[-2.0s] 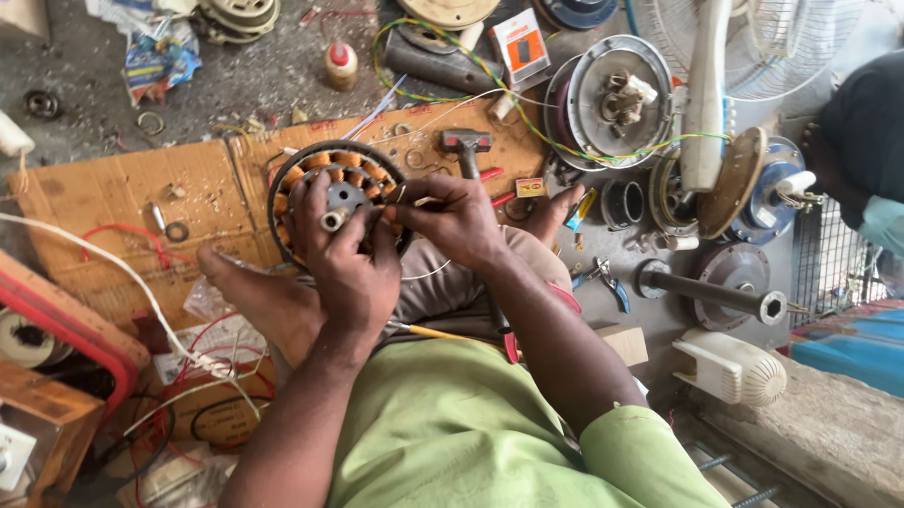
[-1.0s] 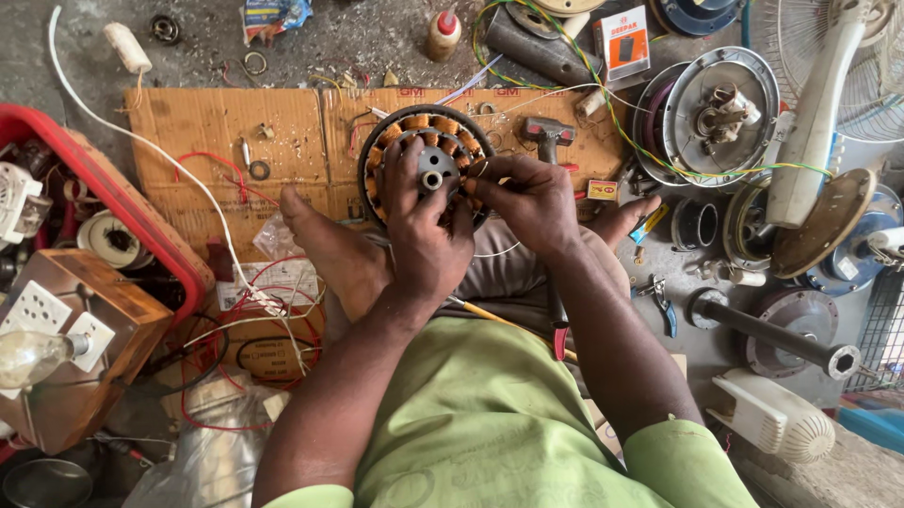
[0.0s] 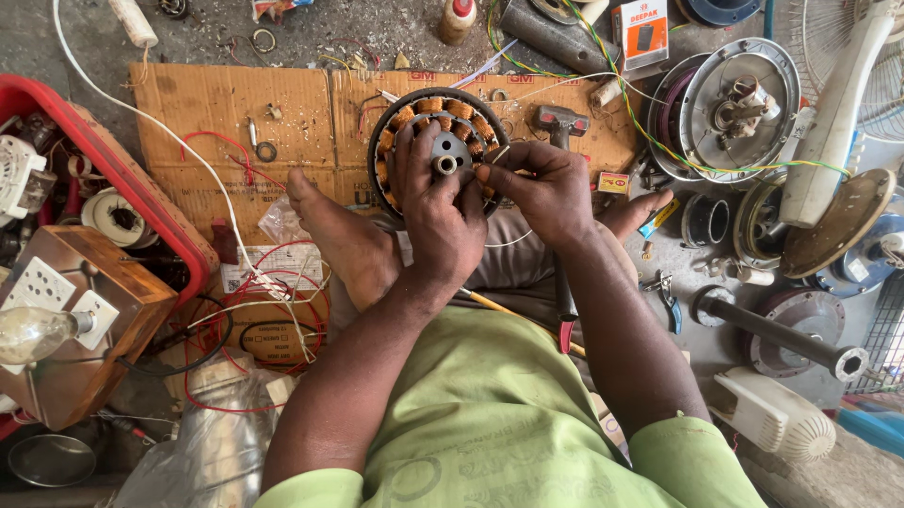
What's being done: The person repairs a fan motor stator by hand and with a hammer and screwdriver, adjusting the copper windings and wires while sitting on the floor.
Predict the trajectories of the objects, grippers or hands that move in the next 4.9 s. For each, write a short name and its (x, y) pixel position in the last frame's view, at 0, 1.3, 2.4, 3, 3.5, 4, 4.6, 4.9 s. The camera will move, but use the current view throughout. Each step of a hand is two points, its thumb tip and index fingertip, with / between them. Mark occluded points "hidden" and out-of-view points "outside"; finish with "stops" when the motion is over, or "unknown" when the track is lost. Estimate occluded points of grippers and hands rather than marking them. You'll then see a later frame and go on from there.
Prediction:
fan motor stator with copper windings: (438, 154) (457, 106) (517, 109) (560, 83) (561, 70) (598, 97) (566, 108) (559, 103)
left hand: (472, 180)/(468, 173) (489, 138)/(477, 93) (495, 156)/(503, 139) (473, 70)/(494, 46) (604, 75)/(602, 37) (504, 32)/(525, 34) (466, 86)/(471, 82) (488, 94)/(478, 60)
right hand: (481, 172)/(489, 170) (502, 122)/(501, 103) (705, 122)/(712, 113) (729, 114)/(738, 107) (736, 111)/(736, 87) (639, 181)/(678, 55) (582, 162)/(598, 19) (560, 164)/outside

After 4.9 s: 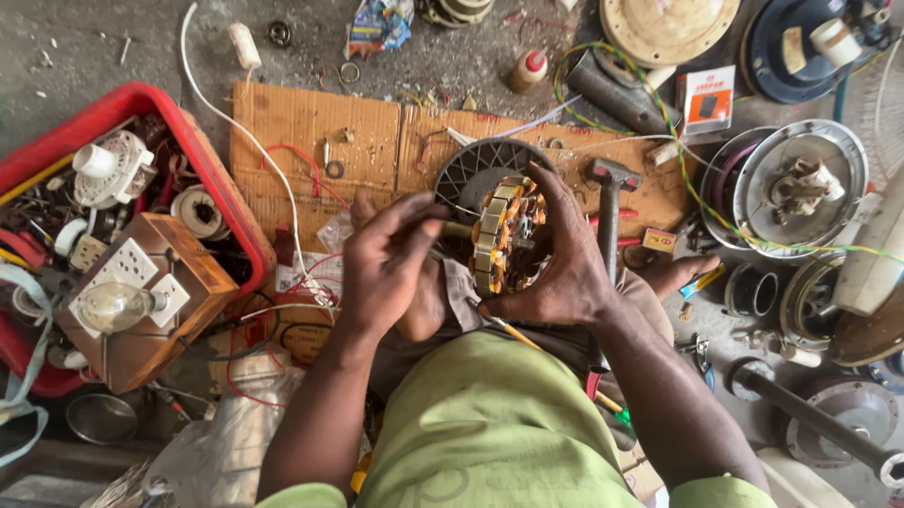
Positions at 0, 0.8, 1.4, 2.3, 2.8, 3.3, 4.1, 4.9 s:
fan motor stator with copper windings: (508, 236) (508, 226) (510, 228) (505, 228) (498, 233) (478, 225) (547, 224) (540, 224)
yellow-handled screwdriver: hidden hidden hidden hidden hidden hidden (778, 314) (634, 214)
left hand: (431, 229)/(427, 196) (472, 222)/(481, 209) (476, 225)/(487, 217) (465, 225)/(478, 216) (458, 221)/(469, 213) (475, 219)/(481, 206) (501, 210)/(510, 205) (485, 212)/(492, 207)
right hand: (490, 305)/(536, 161) (502, 292)/(550, 151) (506, 297)/(552, 156) (516, 302)/(560, 162) (816, 320)/(832, 304) unknown

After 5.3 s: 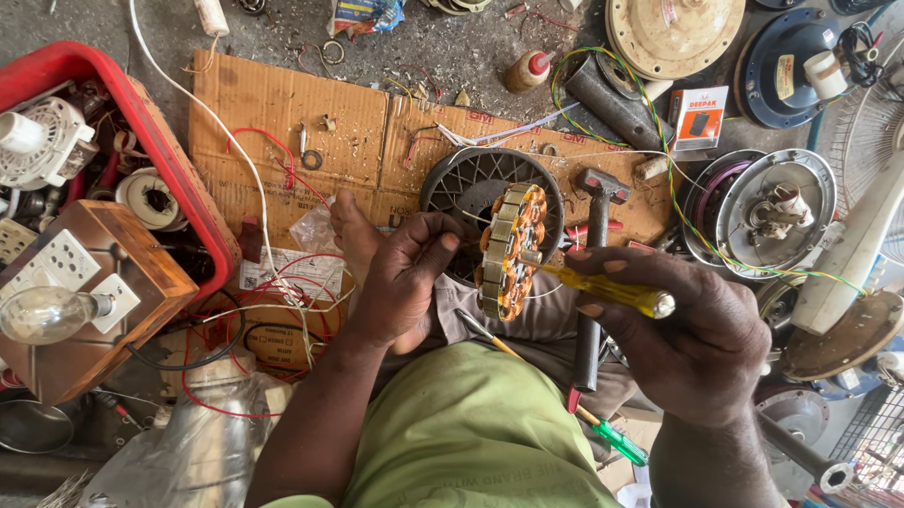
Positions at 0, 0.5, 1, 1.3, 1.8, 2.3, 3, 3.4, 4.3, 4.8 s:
yellow-handled screwdriver: (600, 285) (577, 303) (619, 241) (596, 235) (594, 240) (607, 240) (616, 251) (591, 242) (612, 278) (596, 285)
left hand: (453, 241)/(461, 234) (455, 241)/(463, 236) (443, 237)/(464, 229) (452, 257)/(467, 227) (483, 300)/(479, 230) (494, 322)/(486, 229) (496, 329)/(485, 231) (498, 330)/(485, 230) (500, 319)/(483, 236) (501, 320)/(487, 240)
right hand: (593, 304)/(615, 263) (582, 325)/(577, 289) (637, 255)/(680, 183) (624, 236)/(654, 176) (623, 229)/(636, 179) (630, 233)/(671, 189) (630, 248)/(678, 216) (614, 230)/(640, 197) (568, 278)/(561, 266) (546, 279)/(542, 277)

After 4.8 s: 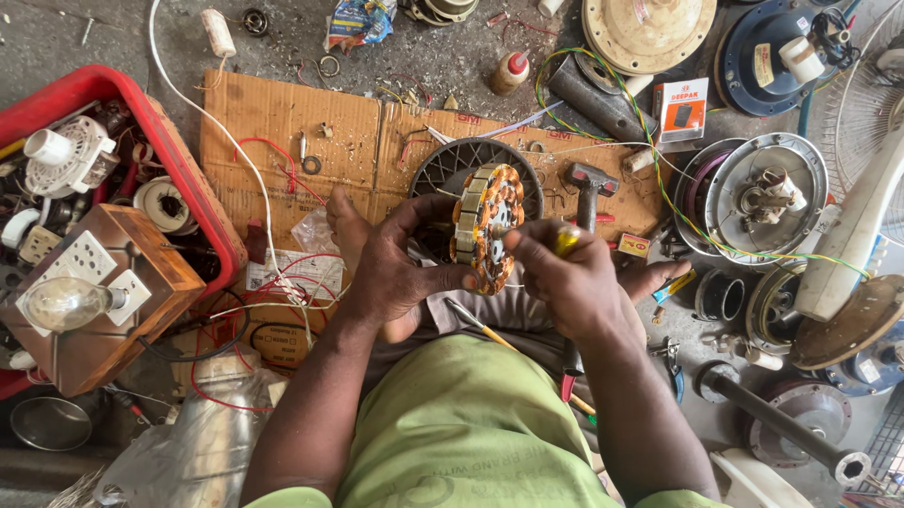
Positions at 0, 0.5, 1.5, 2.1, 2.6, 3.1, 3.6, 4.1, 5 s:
yellow-handled screwdriver: (564, 244) (579, 242) (680, 269) (607, 250) (591, 251) (671, 269) (684, 284) (641, 284) (569, 303)
left hand: (471, 281)/(457, 206) (472, 281)/(459, 206) (484, 276)/(468, 200) (486, 267)/(468, 192) (482, 274)/(467, 197) (475, 275)/(433, 182) outside unknown
right hand: (514, 240)/(512, 241) (542, 232)/(538, 242) (713, 244)/(703, 250) (561, 245)/(557, 226) (539, 244)/(538, 244) (623, 249)/(620, 243) (644, 260)/(640, 258) (623, 262)/(620, 245) (503, 294)/(504, 274)

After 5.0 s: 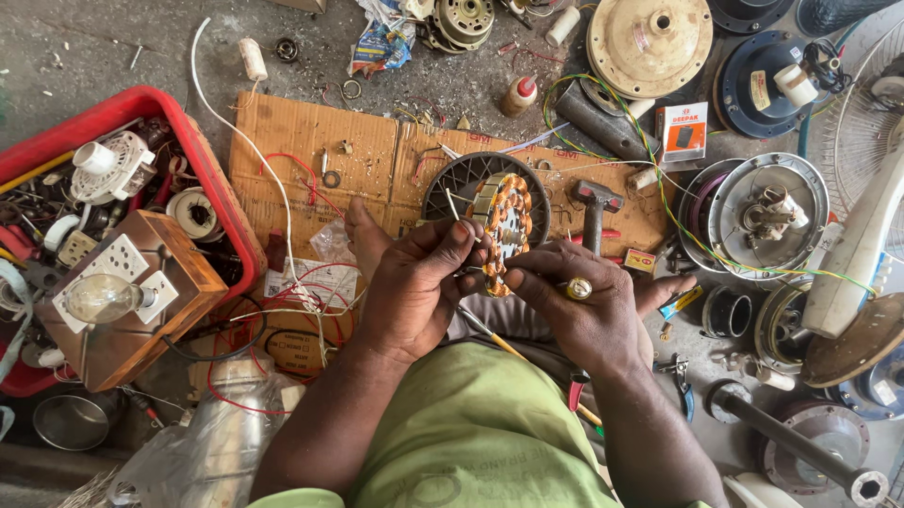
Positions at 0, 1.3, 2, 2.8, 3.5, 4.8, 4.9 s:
yellow-handled screwdriver: (575, 289) (559, 275) (576, 284) (575, 281) (579, 282) (698, 272) (617, 278)
short white wire sleeve: (452, 205) (468, 216) (468, 217) (467, 216) (471, 219) (458, 206) (441, 199)
left hand: (458, 232)/(473, 232) (473, 237)/(482, 240) (484, 239)/(490, 241) (483, 236)/(497, 234) (484, 241)/(496, 235) (476, 228)/(480, 213) (462, 218)/(466, 202)
right hand: (512, 281)/(513, 263) (503, 275)/(503, 269) (510, 273)/(516, 258) (508, 270)/(514, 245) (514, 264)/(516, 250) (644, 251)/(652, 239) (575, 262)/(579, 235)

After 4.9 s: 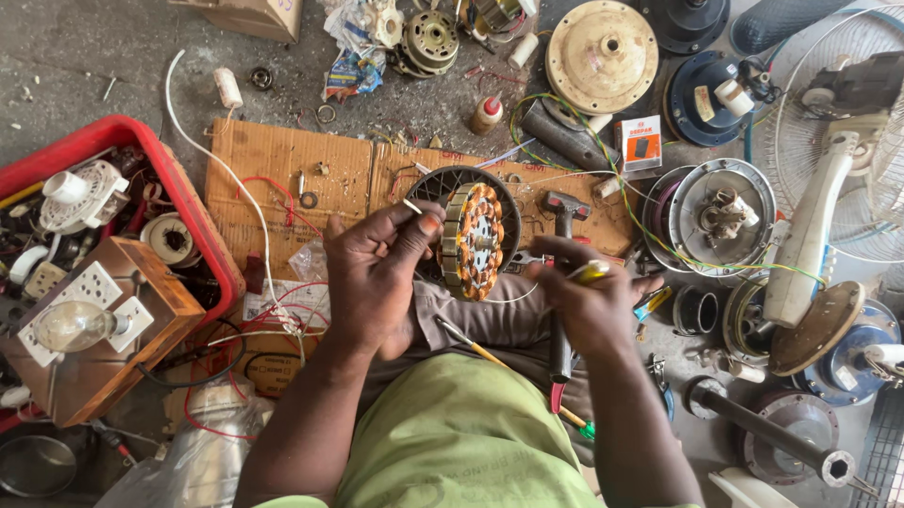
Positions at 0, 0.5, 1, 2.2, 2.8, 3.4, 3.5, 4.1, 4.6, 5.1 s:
yellow-handled screwdriver: (582, 277) (561, 254) (577, 254) (560, 262) (555, 262) (560, 261) (560, 260) (563, 259) (559, 262) (558, 265)
short white wire sleeve: (412, 207) (412, 190) (412, 192) (425, 188) (422, 190) (451, 212) (452, 212) (422, 195) (416, 209) (418, 207)
left hand: (433, 224)/(436, 209) (424, 212)/(427, 207) (426, 211)/(431, 203) (429, 203)/(440, 202) (429, 206)/(438, 205) (428, 206)/(439, 209) (429, 206)/(439, 209) (431, 209)/(440, 210) (432, 217)/(436, 220) (432, 216)/(436, 218)
right hand: (542, 263)/(545, 238) (508, 241)/(500, 226) (528, 242)/(526, 234) (511, 251)/(514, 247) (506, 252)/(508, 247) (512, 249)/(516, 244) (511, 251)/(515, 246) (512, 251)/(516, 248) (510, 253)/(514, 249) (506, 257)/(511, 253)

